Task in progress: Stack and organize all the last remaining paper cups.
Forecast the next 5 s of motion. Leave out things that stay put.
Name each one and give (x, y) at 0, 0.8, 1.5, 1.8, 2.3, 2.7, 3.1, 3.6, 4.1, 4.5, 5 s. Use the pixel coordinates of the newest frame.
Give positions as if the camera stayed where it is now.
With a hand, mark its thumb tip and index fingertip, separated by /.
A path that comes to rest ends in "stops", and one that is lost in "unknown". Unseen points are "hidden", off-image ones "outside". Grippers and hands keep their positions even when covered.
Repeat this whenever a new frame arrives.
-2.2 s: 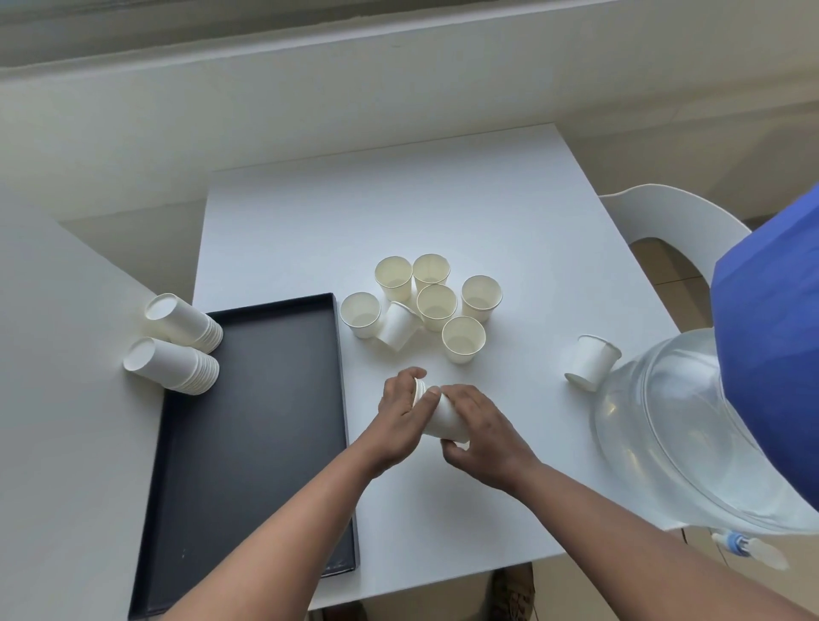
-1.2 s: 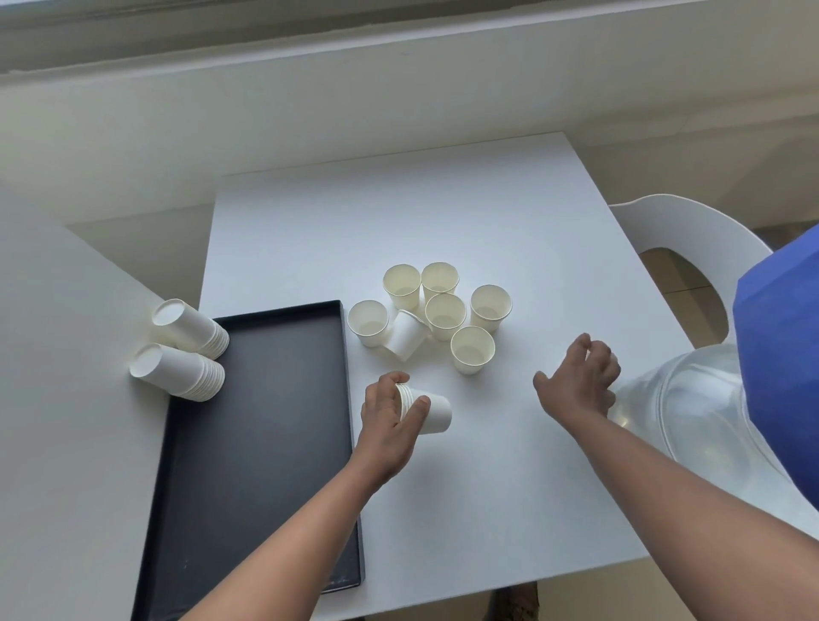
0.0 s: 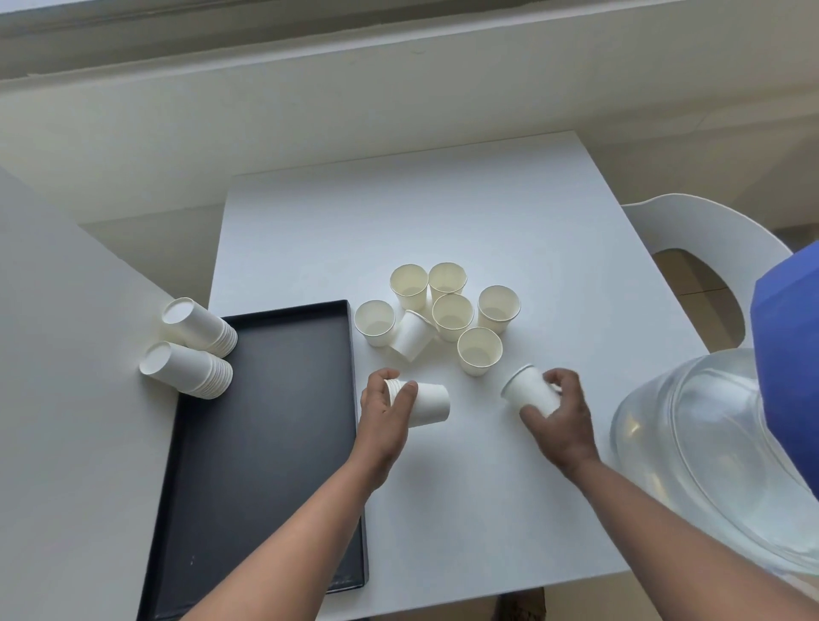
stack of white paper cups: (417, 402) (444, 426) (410, 405) (403, 383) (415, 397) (406, 392) (396, 388) (410, 380) (404, 389) (404, 389) (400, 362)
white paper cup: (530, 392) (463, 429) hidden hidden hidden hidden hidden hidden hidden hidden hidden
white paper cup: (479, 351) (479, 351) (479, 350) (470, 371) (435, 401) hidden hidden hidden hidden hidden hidden
white paper cup: (452, 316) (452, 316) (452, 316) (452, 316) (452, 316) (452, 316) (457, 336) (442, 388) hidden hidden hidden
white paper cup: (498, 309) (498, 309) (498, 309) (498, 309) (498, 309) (498, 309) (498, 309) (498, 309) (498, 309) (500, 314) (460, 357)
left hand: (411, 383)/(403, 374) (445, 396)/(446, 401) (403, 386)/(397, 383) (397, 369)/(389, 363) (425, 383)/(409, 370) (402, 379)/(387, 365) (391, 375)/(377, 362) (414, 370)/(397, 344) (407, 383)/(389, 364) (408, 383)/(388, 364) (400, 355)/(379, 337)
right hand: (524, 408)/(544, 382) (470, 415)/(460, 414) (456, 362)/(493, 334) (462, 396)/(485, 364) (426, 426)/(428, 381) (457, 363)/(459, 317) (455, 354)/(469, 353) (439, 413)/(437, 368) (447, 369)/(457, 326) (495, 332)/(499, 327) (455, 379)/(479, 357)

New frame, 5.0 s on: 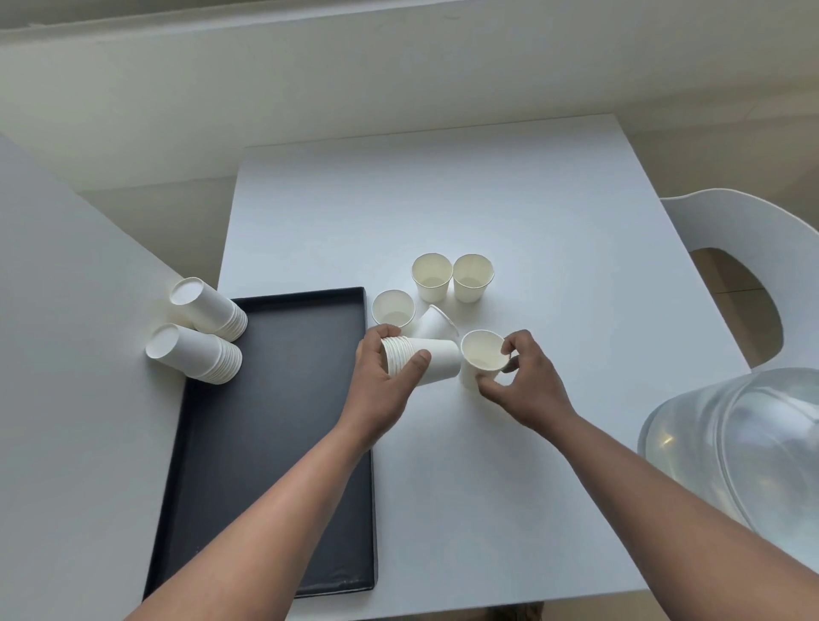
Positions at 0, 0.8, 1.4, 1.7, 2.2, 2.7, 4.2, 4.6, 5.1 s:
stack of white paper cups: (421, 360) (454, 369) (458, 386) (440, 388) (433, 399) (426, 409) (414, 382) (380, 380) (363, 381)
white paper cup: (484, 357) (477, 389) (470, 396) hidden hidden hidden hidden hidden hidden
white paper cup: (435, 325) (435, 325) (435, 325) (435, 325) (429, 338) (470, 361) (435, 393) hidden hidden
white paper cup: (394, 311) (394, 311) (394, 311) (394, 311) (394, 311) (394, 311) (394, 311) (394, 311) (402, 328)
left hand: (422, 353)/(399, 332) (461, 386)/(450, 339) (458, 404)/(464, 360) (438, 410)/(438, 374) (433, 421)/(427, 382) (428, 428)/(424, 387) (428, 403)/(412, 364) (387, 389)/(361, 364) (368, 388)/(342, 364)
right hand: (478, 380)/(504, 358) (460, 403)/(479, 378) (458, 411)/(455, 363) (476, 376)/(456, 331) (448, 347)/(444, 350) (456, 374)/(472, 352) (420, 435)/(421, 355) (412, 342)/(409, 310) (402, 342)/(417, 340)

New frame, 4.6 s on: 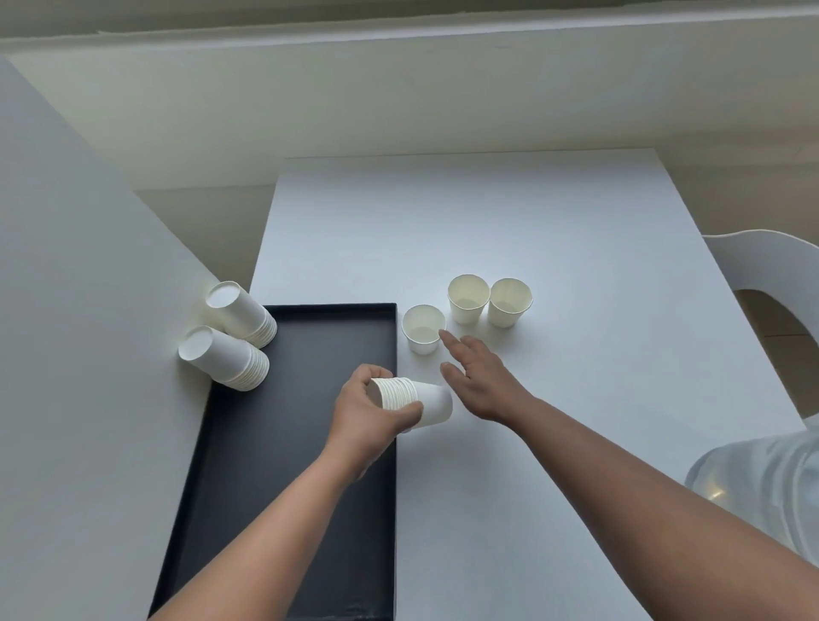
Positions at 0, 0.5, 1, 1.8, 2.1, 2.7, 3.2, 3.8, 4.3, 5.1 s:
stack of white paper cups: (412, 401) (394, 401) (405, 394) (412, 400) (405, 400) (420, 378) (437, 385) (445, 418) (410, 406) (411, 426)
white paper cup: (424, 329) (434, 348) (446, 400) hidden hidden hidden hidden hidden hidden hidden
white paper cup: (467, 298) (467, 298) (467, 298) (467, 298) (474, 312) (444, 401) (448, 423) hidden hidden hidden
white paper cup: (508, 302) (508, 302) (508, 302) (508, 302) (520, 300) (485, 376) (492, 402) (481, 394) (482, 420) (469, 431)
left hand: (420, 411)/(393, 382) (400, 408)/(374, 381) (418, 406)/(394, 374) (420, 416)/(390, 382) (412, 417)/(382, 384) (423, 402)/(403, 351) (439, 407)/(425, 355) (427, 433)/(435, 402) (421, 419)/(395, 382) (417, 434)/(390, 405)
right hand: (446, 364)/(443, 330) (434, 363)/(450, 362) (440, 428)/(435, 361) (482, 325)/(508, 291) (490, 327)/(485, 318) (463, 402)/(458, 400) (482, 427)/(477, 400) (483, 419)/(479, 412) (476, 434)/(489, 440) (471, 452)/(450, 378)

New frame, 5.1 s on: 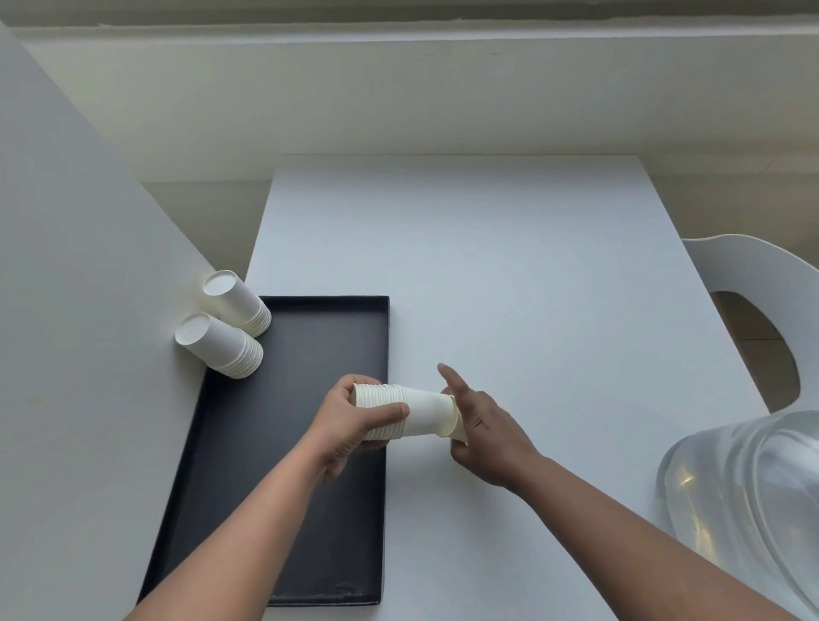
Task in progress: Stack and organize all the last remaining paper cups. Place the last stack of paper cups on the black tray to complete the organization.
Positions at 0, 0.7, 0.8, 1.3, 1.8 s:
stack of white paper cups: (402, 411) (397, 425) (393, 416) (350, 380) (291, 327)
white paper cup: (458, 417) (423, 428) (422, 421) hidden hidden
left hand: (408, 417)/(382, 392) (407, 423)/(380, 390) (397, 403)/(369, 387) (308, 371)/(316, 376) (297, 364)/(293, 351)
right hand: (459, 438)/(440, 366) (421, 458)/(402, 384) (412, 451)/(407, 388) (344, 397)/(370, 347) (282, 350)/(292, 310)

